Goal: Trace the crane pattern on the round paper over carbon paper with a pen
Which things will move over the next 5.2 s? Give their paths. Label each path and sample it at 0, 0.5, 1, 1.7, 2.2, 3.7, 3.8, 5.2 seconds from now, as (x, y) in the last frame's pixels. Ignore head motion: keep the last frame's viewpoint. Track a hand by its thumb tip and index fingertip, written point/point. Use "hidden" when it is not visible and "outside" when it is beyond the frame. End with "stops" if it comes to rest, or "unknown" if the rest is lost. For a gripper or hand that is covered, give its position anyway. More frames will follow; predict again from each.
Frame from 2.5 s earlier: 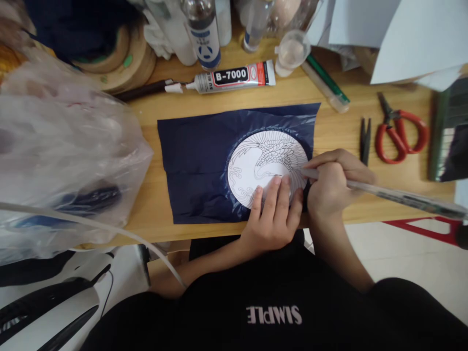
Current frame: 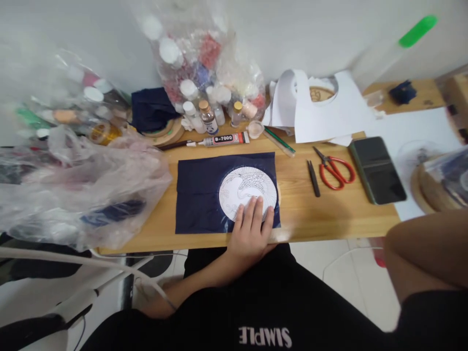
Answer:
clear gel pen: hidden hidden (382, 148) (316, 185) (327, 190) (314, 192) (312, 190) (304, 187)
left hand: (286, 242)/(270, 208) (287, 243)/(270, 208) (286, 242)/(270, 208) (283, 237)/(270, 208) (284, 240)/(270, 208) (273, 226)/(271, 207) stops

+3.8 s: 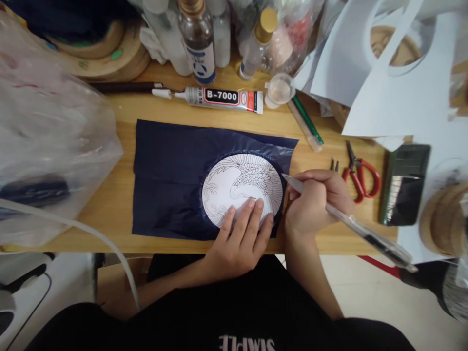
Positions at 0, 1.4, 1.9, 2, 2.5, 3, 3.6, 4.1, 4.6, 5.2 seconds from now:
clear gel pen: (341, 216) (331, 209) (333, 211) stops
right hand: (305, 185)/(297, 179) (293, 179)/(281, 176) (294, 182)/(282, 179) (293, 182)/(281, 178) (295, 183)/(283, 177) (296, 183)/(283, 178) (297, 183)/(287, 177) (301, 185)/(289, 177) (299, 185)/(288, 180) (298, 185)/(285, 179)

